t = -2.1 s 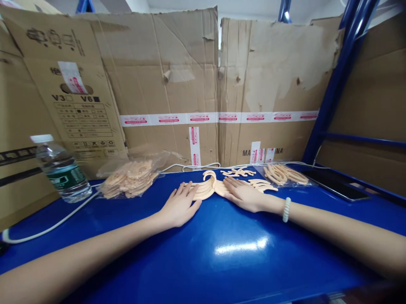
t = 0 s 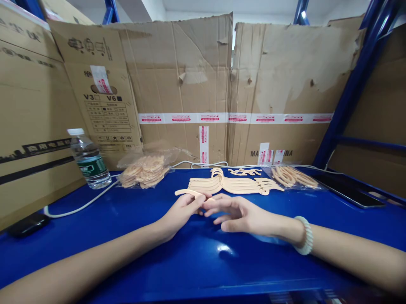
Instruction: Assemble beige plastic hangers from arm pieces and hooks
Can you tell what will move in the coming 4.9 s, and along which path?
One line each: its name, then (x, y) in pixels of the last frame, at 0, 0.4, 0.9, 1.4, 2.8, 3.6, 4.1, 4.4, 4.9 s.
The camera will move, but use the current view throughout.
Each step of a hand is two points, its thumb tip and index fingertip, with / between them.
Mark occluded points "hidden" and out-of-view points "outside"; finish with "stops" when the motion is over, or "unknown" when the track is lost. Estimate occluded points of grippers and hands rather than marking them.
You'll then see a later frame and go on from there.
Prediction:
beige plastic hanger body with hook: (222, 187) (222, 187) (221, 186) (221, 182) (243, 184) (243, 184) (243, 185) (240, 189) (240, 190)
small curved beige hanger arm piece: (190, 193) (188, 189) (185, 187) stops
left hand: (208, 196)/(211, 199) (198, 188)/(199, 196) (195, 189)/(193, 192) (199, 195)/(198, 190) (198, 193)/(194, 193) (195, 193)/(191, 190) (197, 198)/(192, 196) (197, 200)/(193, 199) (195, 203)/(191, 200)
right hand: (221, 230)/(204, 207) (225, 205)/(214, 191) (224, 207)/(214, 187) (228, 191)/(224, 184) (241, 188)/(233, 189) (241, 187)/(234, 189) (242, 189)/(238, 194) (240, 192)/(236, 197) (239, 192)/(235, 199)

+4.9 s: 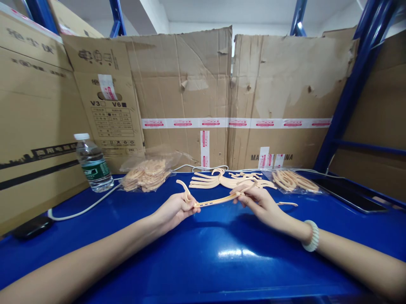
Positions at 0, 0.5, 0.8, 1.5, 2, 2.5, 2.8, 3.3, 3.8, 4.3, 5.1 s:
beige plastic hanger body with hook: (239, 193) (241, 190) (242, 189) (243, 190) (240, 194) (239, 193) (240, 192) (239, 191) (241, 186) (236, 195) (224, 197)
small curved beige hanger arm piece: (187, 190) (187, 185) (188, 185) (191, 185) (188, 187) (187, 186) (186, 185) (184, 184) (181, 180) (182, 212) (171, 204)
left hand: (196, 206)/(192, 203) (196, 202)/(194, 198) (196, 197)/(194, 196) (200, 200)/(196, 200) (198, 205)/(194, 202) (200, 202)/(194, 202) (201, 199)/(194, 200) (200, 197)/(193, 199) (198, 192)/(196, 191) (219, 245)/(231, 240) (209, 226)/(213, 220)
right hand: (238, 196)/(235, 202) (239, 193)/(236, 200) (240, 192)/(238, 199) (241, 192)/(238, 199) (238, 196)/(235, 203) (237, 196)/(235, 204) (237, 194)/(235, 203) (237, 193)/(235, 203) (239, 187)/(238, 197) (234, 194)/(237, 200) (244, 206)/(245, 207)

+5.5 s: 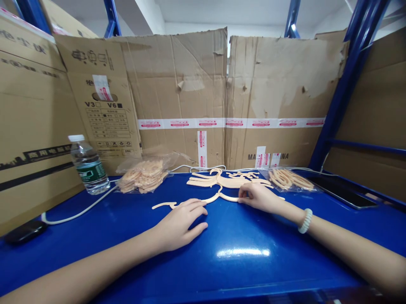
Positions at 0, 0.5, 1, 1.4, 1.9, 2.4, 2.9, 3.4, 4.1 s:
left hand: (206, 225)/(210, 218) (207, 230)/(217, 229) (208, 230)/(216, 218) (209, 231)/(216, 216) (208, 231)/(216, 217) (209, 232)/(218, 222) stops
right hand: (239, 200)/(241, 200) (235, 214)/(230, 216) (234, 216)/(231, 217) (233, 215)/(230, 215) (234, 215)/(230, 215) (242, 185)/(240, 185) (245, 180)/(245, 180) (244, 181)/(245, 179) (246, 179)/(246, 177)

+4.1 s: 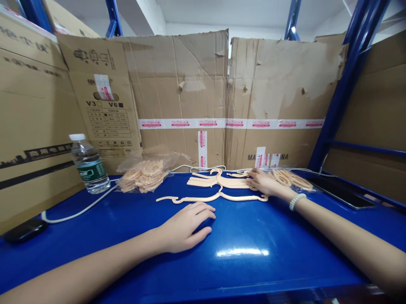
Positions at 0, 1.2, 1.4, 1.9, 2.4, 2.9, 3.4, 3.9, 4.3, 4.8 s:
beige plastic hanger body with hook: (219, 182) (219, 182) (219, 182) (219, 182) (219, 182) (224, 168) (229, 172) (229, 176) (220, 173) (218, 174)
small curved beige hanger arm piece: (251, 173) (196, 201) (201, 201) (194, 194) (188, 189) (172, 185) (177, 183) (176, 186) (169, 184) (161, 198)
left hand: (210, 230)/(218, 222) (213, 207)/(215, 203) (210, 203)/(210, 206) (207, 202)/(199, 200) (200, 193)/(194, 200) (192, 186)/(187, 187) (188, 190)/(182, 191) (189, 194)/(183, 193) (186, 190)/(178, 190) (213, 241)/(224, 235)
right hand: (246, 179)/(246, 177) (229, 203)/(216, 205) (227, 209)/(213, 207) (241, 183)/(246, 188) (243, 188)/(243, 190) (246, 185)/(246, 182) (248, 186)/(248, 184) (247, 185)/(248, 183) (246, 189)/(247, 187) (247, 194)/(247, 190)

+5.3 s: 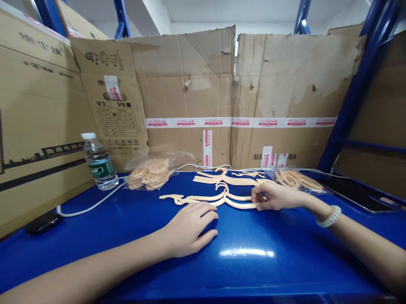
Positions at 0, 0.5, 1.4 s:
left hand: (216, 233)/(220, 221) (216, 232)/(221, 217) (277, 246)/(285, 217)
right hand: (258, 207)/(257, 207) (254, 191)/(247, 195) unknown

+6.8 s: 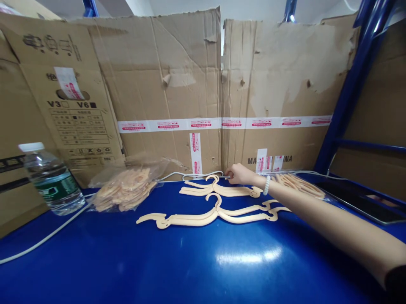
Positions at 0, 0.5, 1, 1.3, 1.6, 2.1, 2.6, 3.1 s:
beige plastic hanger body with hook: (213, 189) (213, 189) (213, 189) (215, 189) (215, 186) (232, 201) (237, 221) (237, 239)
small curved beige hanger arm piece: (225, 177) (190, 182) (165, 229) (156, 222) (146, 218) (141, 225) (150, 235) (143, 238)
right hand: (232, 179)/(225, 178) (209, 182)/(209, 179) (207, 212)/(209, 216) (227, 196)/(228, 198) (224, 193)/(227, 194) (243, 219)/(239, 217) (249, 232)/(240, 229) (246, 251)/(234, 255)

